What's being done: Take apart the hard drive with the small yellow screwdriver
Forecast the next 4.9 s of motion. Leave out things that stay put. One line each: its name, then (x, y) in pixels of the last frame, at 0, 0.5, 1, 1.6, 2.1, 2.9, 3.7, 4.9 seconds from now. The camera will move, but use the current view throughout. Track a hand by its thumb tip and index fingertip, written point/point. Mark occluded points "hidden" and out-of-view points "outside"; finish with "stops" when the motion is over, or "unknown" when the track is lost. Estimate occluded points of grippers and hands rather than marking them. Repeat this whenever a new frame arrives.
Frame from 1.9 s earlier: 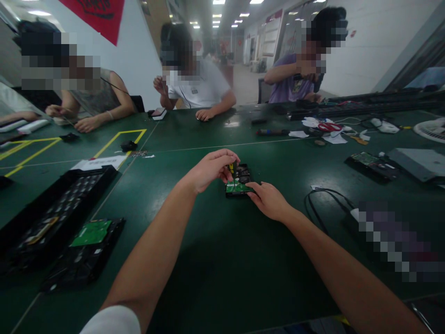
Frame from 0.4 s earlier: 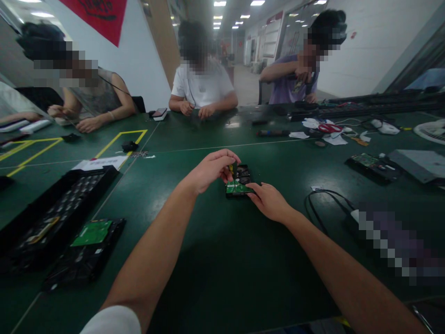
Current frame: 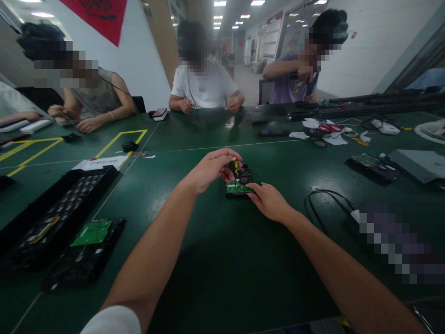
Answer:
left hand: (235, 158)/(241, 160) (239, 159)/(239, 158) (238, 159)/(242, 162) (242, 160)/(242, 165) (242, 159)/(241, 162) (243, 162)/(244, 166) (240, 158)/(241, 164) (237, 159)/(240, 163)

